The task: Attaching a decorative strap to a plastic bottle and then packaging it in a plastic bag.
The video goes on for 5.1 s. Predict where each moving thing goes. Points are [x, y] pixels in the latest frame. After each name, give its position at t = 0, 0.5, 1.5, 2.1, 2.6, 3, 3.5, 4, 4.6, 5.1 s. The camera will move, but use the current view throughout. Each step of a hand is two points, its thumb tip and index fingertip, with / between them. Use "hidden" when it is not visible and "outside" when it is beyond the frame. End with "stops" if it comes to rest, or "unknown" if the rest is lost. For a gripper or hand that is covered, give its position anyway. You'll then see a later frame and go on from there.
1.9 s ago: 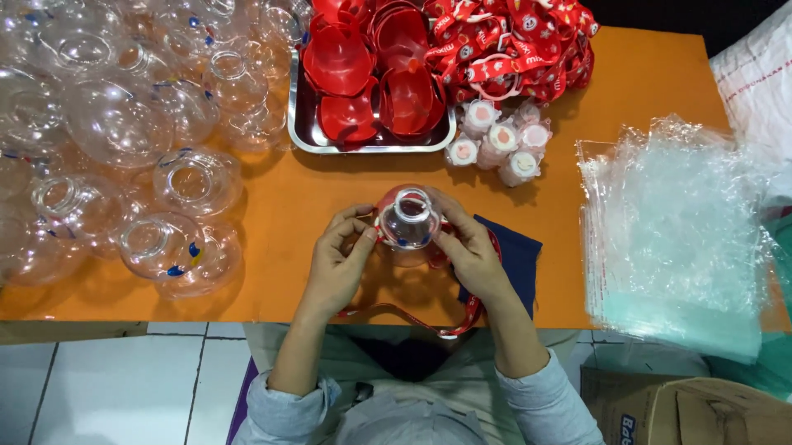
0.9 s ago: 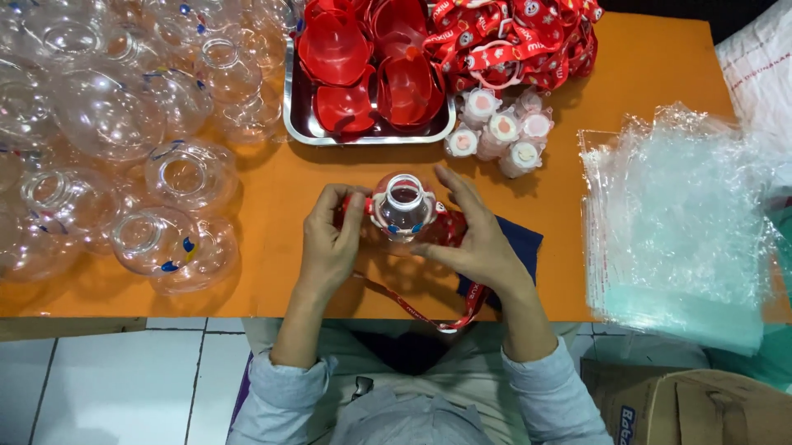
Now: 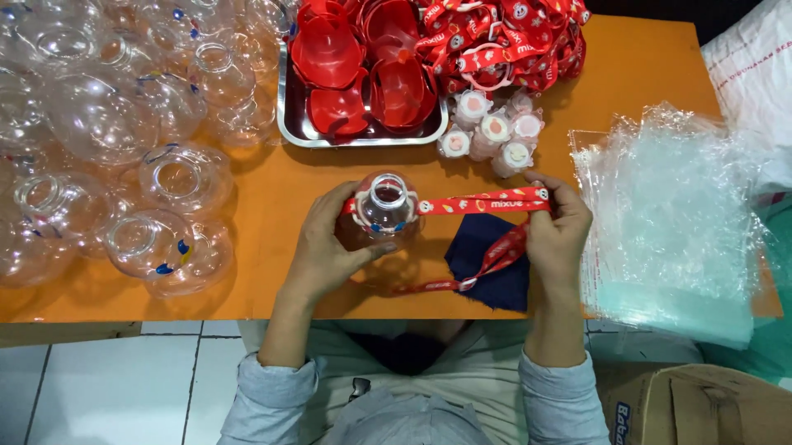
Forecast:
clear plastic bottle with cartoon face: [385, 213] [361, 200] [404, 215] stops
red printed lanyard strap: [476, 229] [440, 240] [396, 226] [400, 223] [417, 232] [425, 226] [423, 225] [406, 232] [415, 248] [415, 248]
left hand: [395, 253]/[362, 187] [375, 244]/[323, 177] [308, 214]/[311, 196] [262, 210]/[284, 191] [293, 211]/[300, 197] [314, 229]/[316, 197] [308, 208]/[309, 199] [291, 211]/[296, 191] [370, 261]/[337, 181] [431, 251]/[401, 180]
right hand: [537, 192]/[524, 176] [496, 274]/[505, 246] [472, 197]/[466, 187] [497, 187]/[502, 170] [525, 194]/[538, 177] [545, 217]/[564, 191] [541, 217]/[559, 195] [523, 234]/[526, 205] [504, 226]/[520, 201] [487, 150]/[515, 111]

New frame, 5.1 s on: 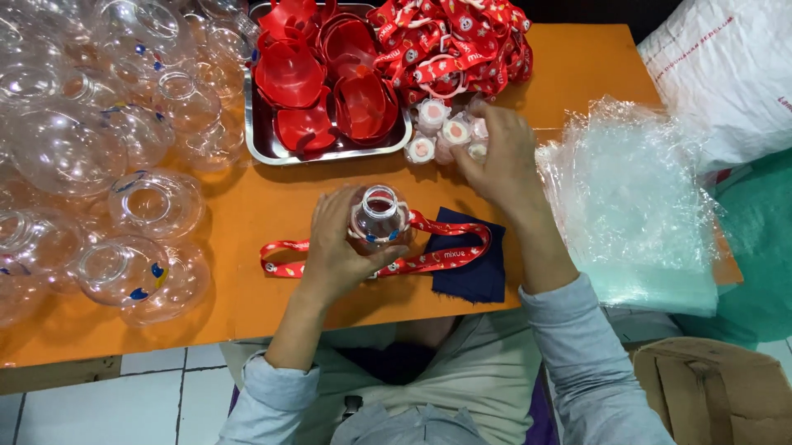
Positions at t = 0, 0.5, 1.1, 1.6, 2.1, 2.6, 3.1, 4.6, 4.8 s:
white and pink crown-shaped bottle cap: [455, 131] [456, 129] [410, 158] [376, 195] stops
right hand: [449, 151]/[471, 113] [447, 144]/[455, 109] [417, 179]/[405, 144] [375, 214]/[352, 192] [367, 236]/[367, 152] [351, 212]/[364, 174] [357, 211]/[366, 158] [361, 212]/[366, 137] [359, 216]/[364, 137]

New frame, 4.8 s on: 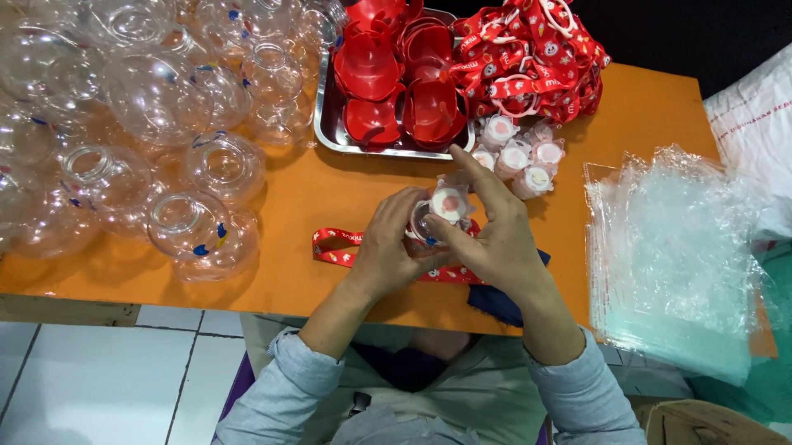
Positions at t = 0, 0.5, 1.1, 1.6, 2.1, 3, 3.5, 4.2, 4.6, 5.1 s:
red printed lanyard strap: [427, 267] [427, 267] [427, 267] [427, 267] [427, 267] [426, 267] [429, 267] [430, 258] [459, 220] [433, 216]
left hand: [458, 257]/[432, 195] [456, 256]/[431, 194] [455, 257]/[430, 196] [458, 259]/[431, 195] [458, 260]/[433, 196] [410, 285]/[405, 269] [404, 278]/[407, 270] [417, 269]/[417, 266] [416, 184]/[422, 184] [364, 192]/[364, 197]
right hand: [429, 221]/[455, 146] [424, 222]/[466, 145] [431, 220]/[462, 150] [424, 221]/[483, 137] [428, 219]/[475, 149] [445, 290]/[450, 269] [441, 293]/[445, 274] [465, 272]/[461, 262] [498, 193]/[495, 190] [490, 201]/[493, 209]

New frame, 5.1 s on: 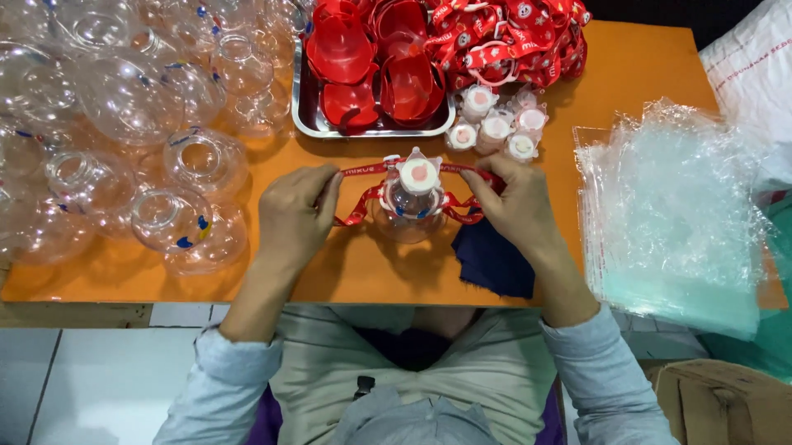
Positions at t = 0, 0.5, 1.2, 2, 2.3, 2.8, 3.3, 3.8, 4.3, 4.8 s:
clear plastic bottle with cartoon face: [412, 203] [412, 203] [412, 203] [412, 203] [412, 203] [412, 206] [411, 160] [419, 157] stops
red printed lanyard strap: [411, 192] [414, 202] [407, 224] [407, 233] [407, 234] [408, 231] [411, 184] stops
white and pink crown-shaped bottle cap: [418, 174] [418, 174] [418, 174] [418, 174] [418, 174] [418, 175] [417, 126] [426, 122] stops
left hand: [338, 172]/[338, 178] [314, 200]/[312, 214] [393, 269]/[397, 253] [415, 282]/[417, 254] [399, 268]/[399, 257] [403, 256]/[367, 184] [406, 214]/[370, 155] [406, 212]/[365, 152] [426, 241]/[433, 218] [563, 248]/[578, 223]
right hand: [467, 171]/[471, 179] [488, 223]/[494, 215] [422, 265]/[411, 255] [412, 270]/[412, 253] [429, 259]/[427, 248] [412, 253]/[414, 244] [407, 218]/[415, 202] [416, 220]/[425, 199] [436, 227]/[438, 214] [632, 233]/[654, 221]

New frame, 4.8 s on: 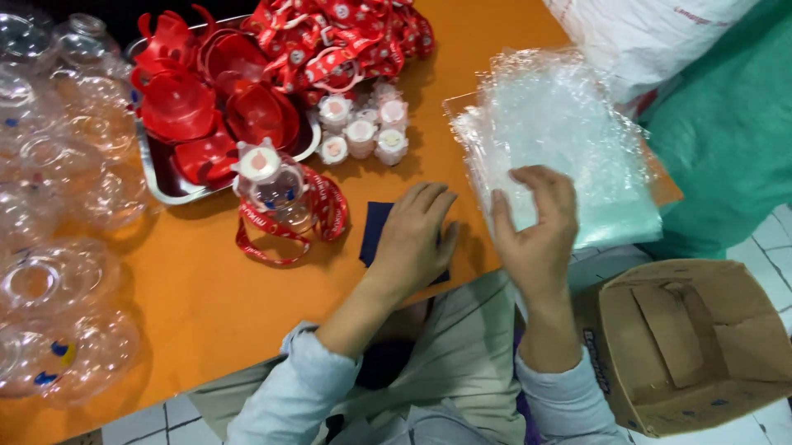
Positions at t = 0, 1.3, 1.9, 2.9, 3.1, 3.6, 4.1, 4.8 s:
clear plastic bag: hidden [560, 165] [389, 184] [326, 316] [325, 301] [271, 291] [277, 287] [258, 301]
left hand: [455, 225]/[457, 197] [530, 197]/[507, 155] [406, 209]/[419, 179] [306, 318]/[347, 320] [290, 331]/[313, 309] [188, 272]/[202, 253] [193, 257]/[202, 256] [214, 226]/[216, 232]
right hand: [497, 192]/[511, 176] [600, 154]/[618, 136] [430, 251]/[424, 241] [393, 245]/[377, 203] [397, 218]/[396, 203] [366, 294]/[366, 288] [380, 238]/[375, 245] [381, 223]/[390, 204]

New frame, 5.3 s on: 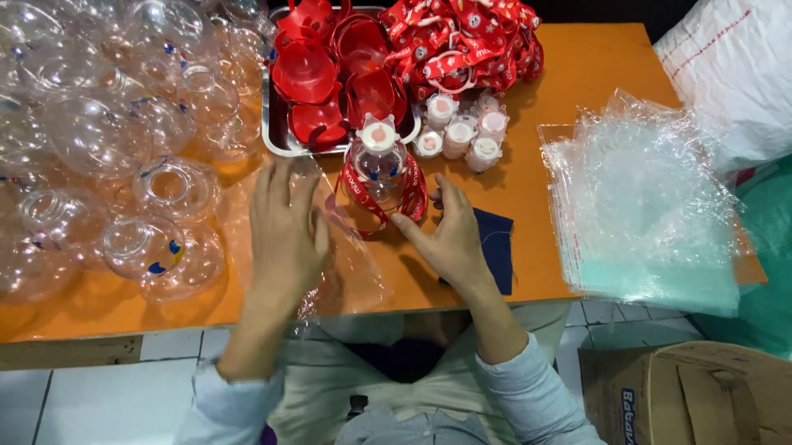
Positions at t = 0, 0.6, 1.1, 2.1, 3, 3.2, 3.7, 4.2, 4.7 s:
left hand: [312, 215]/[314, 178] [357, 224]/[355, 203] [370, 234]/[372, 211] [399, 208]/[392, 200] [381, 210]/[387, 208] [376, 211]/[382, 208] [384, 213]/[387, 212] [380, 221]/[388, 213] [367, 207]/[358, 177]
right hand: [395, 219]/[438, 176] [387, 214]/[420, 188] [379, 219]/[408, 204] [405, 230]/[386, 217] [394, 205]/[391, 190] [394, 201]/[386, 190] [386, 206]/[390, 199] [390, 208]/[391, 203] [396, 197]/[410, 177]

